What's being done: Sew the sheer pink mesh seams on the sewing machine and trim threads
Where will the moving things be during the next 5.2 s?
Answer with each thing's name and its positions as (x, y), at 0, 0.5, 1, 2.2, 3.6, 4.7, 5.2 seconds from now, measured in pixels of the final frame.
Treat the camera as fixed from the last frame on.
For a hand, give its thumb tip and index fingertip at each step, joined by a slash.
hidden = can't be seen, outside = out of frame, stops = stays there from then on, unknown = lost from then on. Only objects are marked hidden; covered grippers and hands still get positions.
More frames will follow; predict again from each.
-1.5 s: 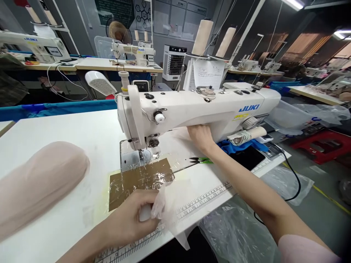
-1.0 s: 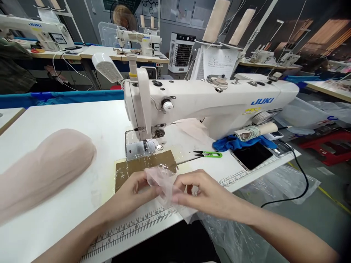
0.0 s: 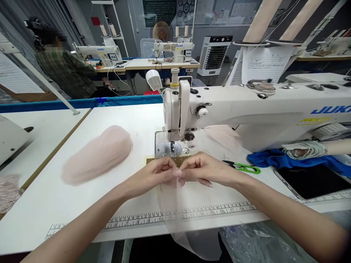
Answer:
sheer pink mesh piece: (184, 210) (178, 183) (178, 179) (177, 184) (178, 184) (182, 178) (184, 176)
left hand: (178, 175)/(176, 175) (170, 162)/(174, 163) (171, 163)/(173, 163) (172, 167)/(174, 168) (169, 168)/(170, 159) (176, 167)/(178, 156) (177, 164)/(178, 153)
right hand: (180, 174)/(180, 181) (179, 161)/(180, 165) (180, 164)/(176, 162) (184, 173)/(181, 175) (180, 161)/(178, 164) (185, 161)/(177, 153) (185, 157)/(178, 154)

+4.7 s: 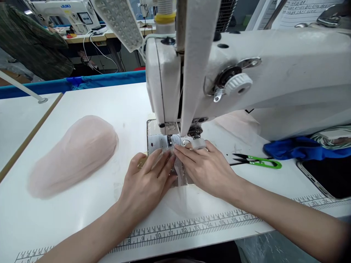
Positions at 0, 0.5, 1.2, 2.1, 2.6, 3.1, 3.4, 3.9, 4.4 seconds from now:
sheer pink mesh piece: (183, 184) (185, 180) (185, 177) (181, 159) (177, 151) (175, 164) (174, 161) (174, 157) (174, 150)
left hand: (174, 170)/(177, 154) (176, 166)/(176, 151) (175, 163)/(176, 149) (168, 165)/(168, 163) (169, 154)/(162, 168) (168, 173)/(178, 168) (167, 178)/(178, 168) (166, 166)/(177, 158) (163, 158)/(171, 152)
right hand: (186, 159)/(176, 149) (185, 154)/(177, 150) (186, 152)/(178, 148) (192, 164)/(191, 164) (185, 148)/(183, 151) (188, 168)/(189, 174) (190, 168)/(183, 173) (190, 160)/(182, 166) (186, 152)/(178, 156)

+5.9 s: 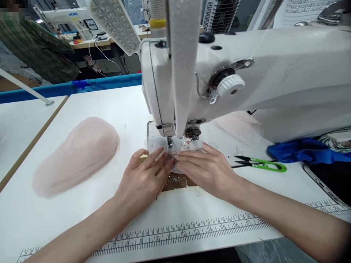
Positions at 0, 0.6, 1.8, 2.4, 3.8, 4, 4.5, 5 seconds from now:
sheer pink mesh piece: (172, 154) (171, 150) (172, 151) (172, 151) (171, 148) (170, 148) (166, 148) (168, 168)
left hand: (168, 168)/(174, 162) (168, 161)/(172, 153) (164, 157)/(168, 157) (163, 167)/(171, 158) (164, 157)/(170, 150) (164, 158)/(170, 150) (169, 162)/(161, 161) (160, 157)/(167, 154)
right hand: (186, 161)/(178, 166) (182, 156)/(176, 157) (182, 156)/(171, 151) (184, 160)/(176, 165) (187, 152)/(176, 157) (187, 152)/(176, 156) (186, 155)/(173, 155) (174, 164)/(182, 164)

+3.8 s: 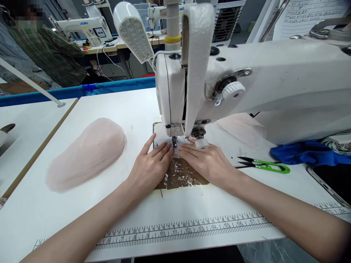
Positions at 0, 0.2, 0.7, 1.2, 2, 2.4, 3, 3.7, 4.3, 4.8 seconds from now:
sheer pink mesh piece: (175, 148) (175, 147) (172, 147) (173, 166) (176, 165) (176, 164) (176, 163) (180, 160) (178, 150) (178, 160)
left hand: (169, 156)/(175, 150) (169, 157)/(175, 149) (175, 161)/(167, 160) (166, 156)/(172, 154) (171, 163)/(177, 152) (170, 163)/(177, 152) (175, 170)/(176, 150) (172, 166)/(178, 152) (174, 147)/(173, 150) (172, 155)/(178, 153)
right hand: (191, 152)/(181, 156) (192, 151)/(181, 155) (191, 155)/(178, 154) (180, 162)/(187, 163) (183, 159)/(181, 153) (183, 158)/(181, 154) (183, 159)/(181, 153) (189, 163)/(185, 169) (183, 147)/(186, 150) (186, 160)/(184, 163)

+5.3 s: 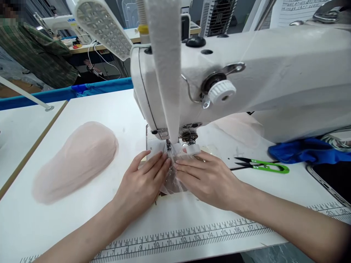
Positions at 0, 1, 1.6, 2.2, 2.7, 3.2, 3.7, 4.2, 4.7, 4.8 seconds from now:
sheer pink mesh piece: (172, 168) (172, 164) (170, 155) (169, 151) (169, 150) (169, 147) (152, 159) (177, 176) (179, 181) (178, 179)
left hand: (162, 172)/(171, 161) (162, 173)/(171, 163) (161, 171)/(172, 160) (165, 171)/(171, 159) (167, 169)/(169, 158) (167, 162)/(170, 148) (181, 199)/(180, 187) (164, 169)/(162, 168) (169, 167)/(170, 174) (168, 165)/(169, 172)
right hand: (182, 172)/(178, 176) (183, 169)/(177, 171) (181, 166)/(173, 164) (180, 164)/(173, 161) (178, 162)/(174, 157) (177, 158)/(177, 152) (181, 169)/(166, 165) (187, 165)/(174, 161) (187, 170)/(173, 156) (185, 175)/(173, 165)

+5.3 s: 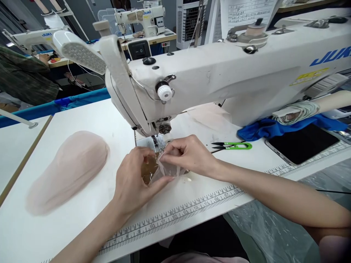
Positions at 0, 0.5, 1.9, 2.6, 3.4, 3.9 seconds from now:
sheer pink mesh piece: (168, 168) (165, 188) (160, 178) (185, 211) (174, 179) (170, 172)
left hand: (171, 172)/(155, 157) (158, 165)/(155, 164) (154, 166)/(156, 167) (171, 191)/(170, 200) (159, 168)/(163, 160) (155, 161)/(163, 153)
right hand: (161, 158)/(165, 160) (162, 161)/(165, 163) (165, 166)/(160, 165) (172, 185)/(177, 191) (162, 152)/(159, 146) (167, 150)/(163, 149)

